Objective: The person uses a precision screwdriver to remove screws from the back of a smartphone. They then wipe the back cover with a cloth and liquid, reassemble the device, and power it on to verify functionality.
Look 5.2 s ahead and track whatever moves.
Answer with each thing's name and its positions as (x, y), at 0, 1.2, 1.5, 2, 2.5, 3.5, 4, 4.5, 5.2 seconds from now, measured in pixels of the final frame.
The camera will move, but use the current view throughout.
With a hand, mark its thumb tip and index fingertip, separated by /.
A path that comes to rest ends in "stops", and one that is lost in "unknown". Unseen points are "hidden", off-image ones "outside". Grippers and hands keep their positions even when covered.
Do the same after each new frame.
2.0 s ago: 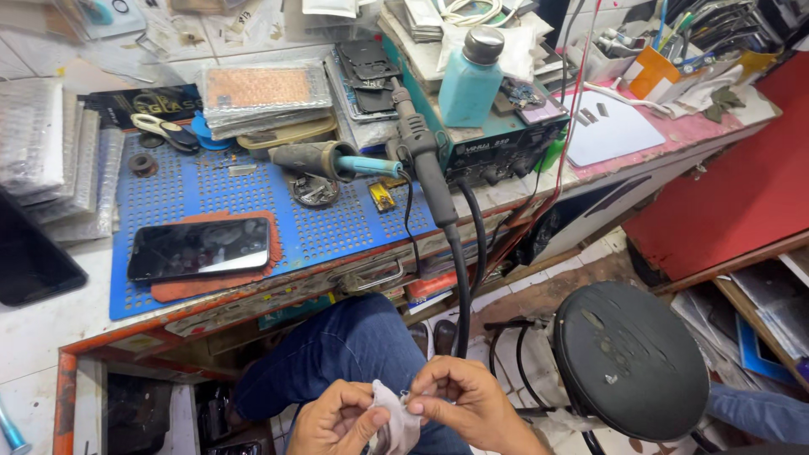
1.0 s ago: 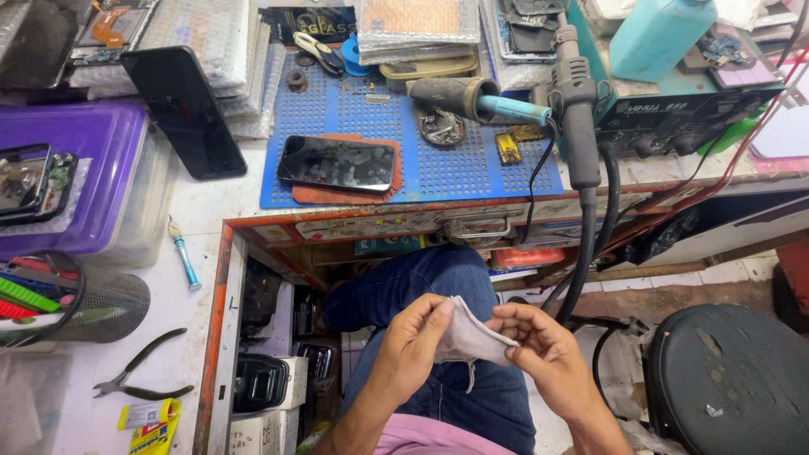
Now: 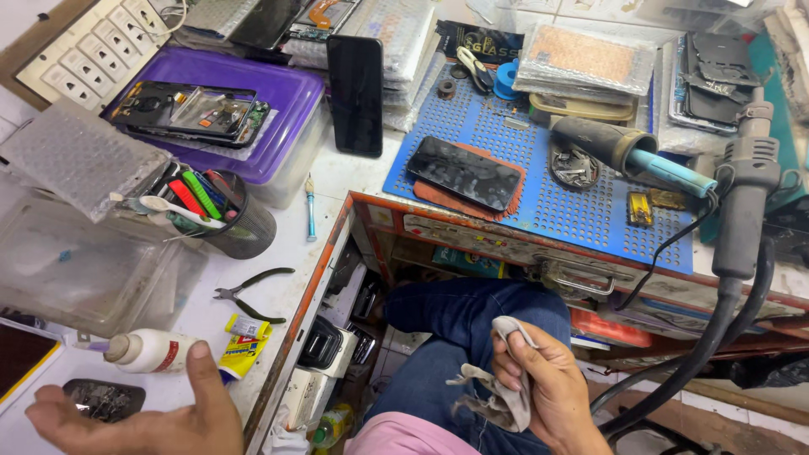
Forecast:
grey cleaning cloth: (508, 379) (533, 409) (538, 406) (540, 406) (536, 399) (416, 173) (418, 171) (403, 162) (406, 164)
white squeeze bottle with purple nozzle: (152, 351) (434, 290) (440, 283) (438, 275) (426, 274) (57, 260) (84, 250) stops
black smartphone: (464, 173) (464, 173) (464, 173) (464, 173) (464, 173) (464, 173) (464, 173) (442, 151) (443, 155)
left hand: (205, 348)/(52, 401) (449, 309)/(464, 281) (453, 303)/(473, 277) (457, 295)/(477, 274) (438, 287)/(458, 264) (113, 253)/outside (370, 195)/(322, 147) (415, 188)/(348, 133) (430, 181)/(345, 135)
right hand: (521, 338)/(501, 335) (532, 353)/(504, 357) (538, 351)/(507, 346) (537, 347)/(506, 340) (533, 343)/(502, 339) (421, 188)/(401, 167) (430, 187)/(406, 166) (424, 179)/(400, 161) (420, 175)/(400, 163)

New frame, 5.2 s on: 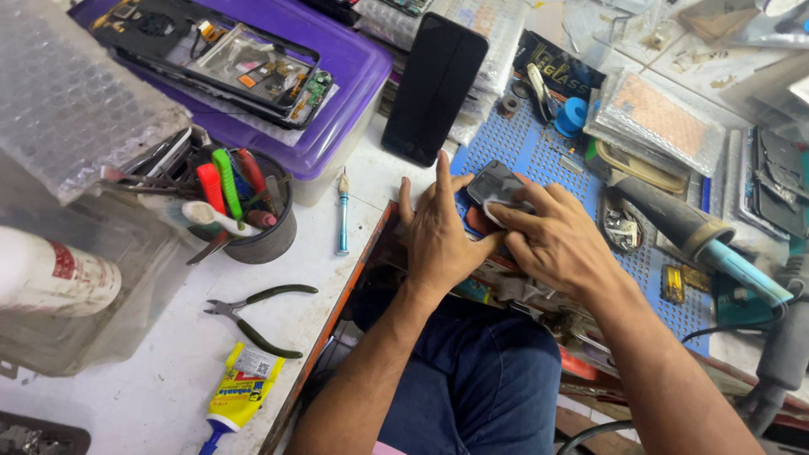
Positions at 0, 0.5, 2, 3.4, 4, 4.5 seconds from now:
grey cleaning cloth: (493, 211) (478, 200) (504, 217) (521, 303) (529, 231) (557, 316)
black smartphone: (508, 192) (504, 187) (522, 196) (531, 203) (532, 205) (535, 210)
left hand: (510, 236)/(436, 155) (512, 233)/(436, 156) (510, 235)/(446, 154) (510, 235)/(458, 159) (490, 218)/(514, 140) (507, 240)/(516, 144)
right hand: (510, 232)/(485, 205) (504, 227)/(480, 201) (527, 239)/(504, 211) (518, 228)/(513, 212) (537, 246)/(531, 224) (540, 239)/(531, 221)

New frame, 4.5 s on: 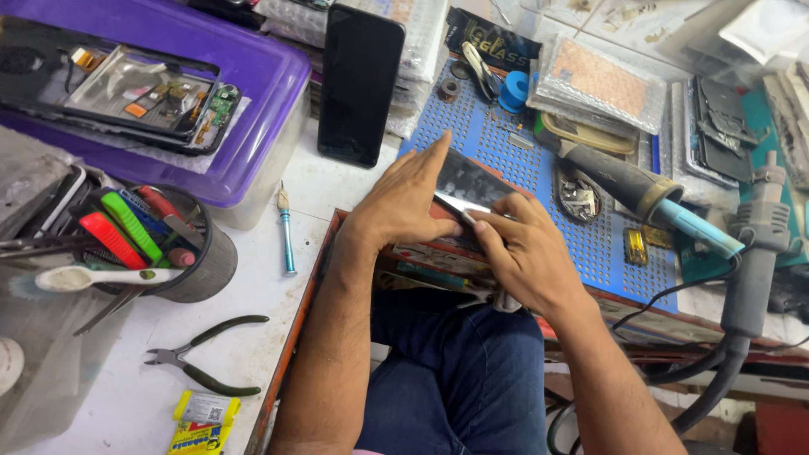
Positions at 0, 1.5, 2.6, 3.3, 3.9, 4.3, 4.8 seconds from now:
grey cleaning cloth: (503, 298) (479, 285) (512, 297) (539, 296) (541, 303) (547, 310) (545, 302)
left hand: (449, 231)/(439, 135) (455, 229)/(426, 125) (462, 239)/(431, 128) (464, 232)/(438, 127) stops
right hand: (474, 226)/(464, 209) (451, 199)/(453, 214) (508, 258)/(495, 233) (542, 276)/(533, 249) (547, 258)/(544, 232) (533, 219)/(528, 198) (536, 214)/(528, 195)

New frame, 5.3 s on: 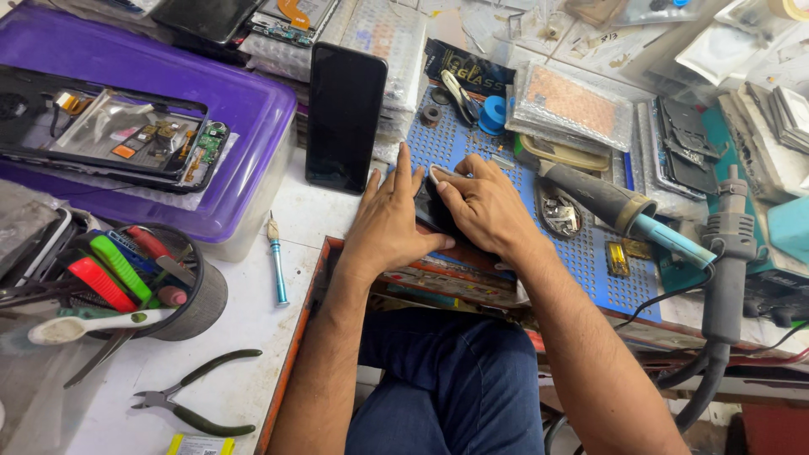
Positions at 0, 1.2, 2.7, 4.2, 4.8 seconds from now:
grey cleaning cloth: (437, 174) (534, 294) (528, 291) (521, 241) (499, 298)
black smartphone: (442, 206) (456, 212) (463, 217) stops
left hand: (453, 246)/(394, 140) (451, 246)/(400, 143) (452, 249)/(409, 147) stops
right hand: (442, 185)/(434, 170) (468, 198)/(459, 182) (489, 211)/(478, 195) (510, 272)/(515, 231) (493, 322)/(502, 275)

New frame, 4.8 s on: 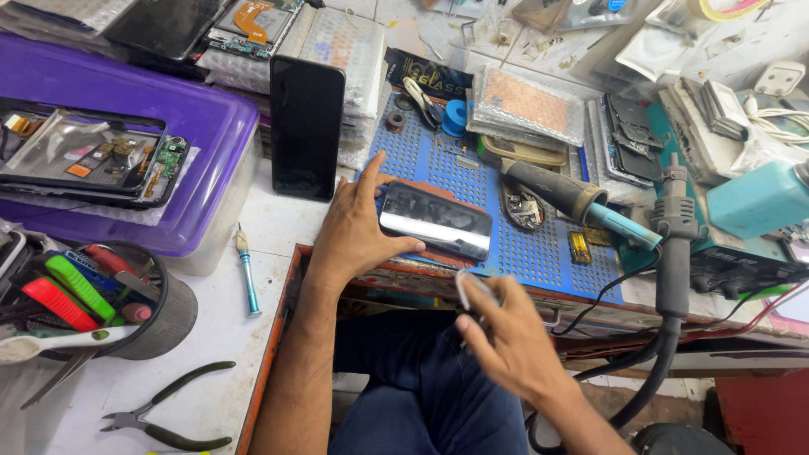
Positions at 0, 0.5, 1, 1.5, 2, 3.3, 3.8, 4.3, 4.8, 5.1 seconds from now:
grey cleaning cloth: (470, 296) (477, 391) (464, 382) (517, 447) outside (516, 402) (496, 321) (492, 299) (482, 280) (465, 285)
white squeeze bottle with purple nozzle: hidden outside outside outside (387, 348) outside outside outside stops
left hand: (423, 254)/(376, 154) (440, 288)/(369, 218) outside (19, 415)/outside (391, 356)/(413, 343) outside outside (287, 323)/(135, 322) (408, 263)/(357, 195) (419, 268)/(358, 196)
right hand: (466, 320)/(472, 273) (489, 359)/(484, 317) (460, 399)/(440, 348) (522, 422)/(472, 382) (563, 433)/(494, 394) (528, 362)/(487, 320) (496, 287)/(498, 231) (478, 231)/(478, 192) (403, 263)/(404, 214) (462, 234)/(466, 193)

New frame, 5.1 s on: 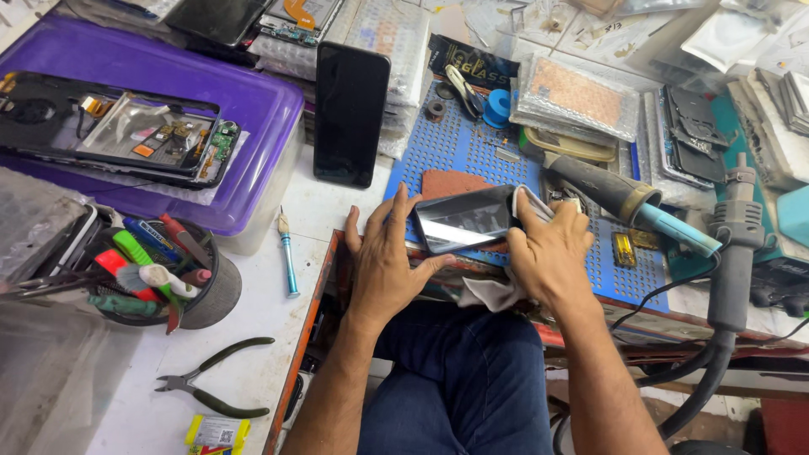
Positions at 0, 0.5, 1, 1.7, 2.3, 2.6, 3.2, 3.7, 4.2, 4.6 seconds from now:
grey cleaning cloth: (499, 286) (520, 217) (511, 231) (481, 255) (513, 292) (505, 254) outside (125, 436) stops
black smartphone: (468, 219) (471, 219) (476, 220) (479, 221) (480, 225) (483, 224) (473, 230) (473, 230) (490, 235) (488, 254)
left hand: (454, 265)/(398, 189) (454, 264)/(402, 190) (456, 264)/(405, 191) (454, 263)/(405, 191) (457, 272)/(409, 196) (453, 271)/(407, 195) (462, 277)/(411, 197) (445, 267)/(393, 193) (462, 272)/(412, 183) (420, 227)/(510, 222)
right hand: (501, 233)/(508, 191) (485, 249)/(504, 204) (476, 271)/(496, 222) (459, 289)/(483, 238) (505, 273)/(533, 228) (470, 287)/(503, 237) outside (382, 351)/(343, 314) (504, 269)/(492, 187) (455, 314)/(556, 231)

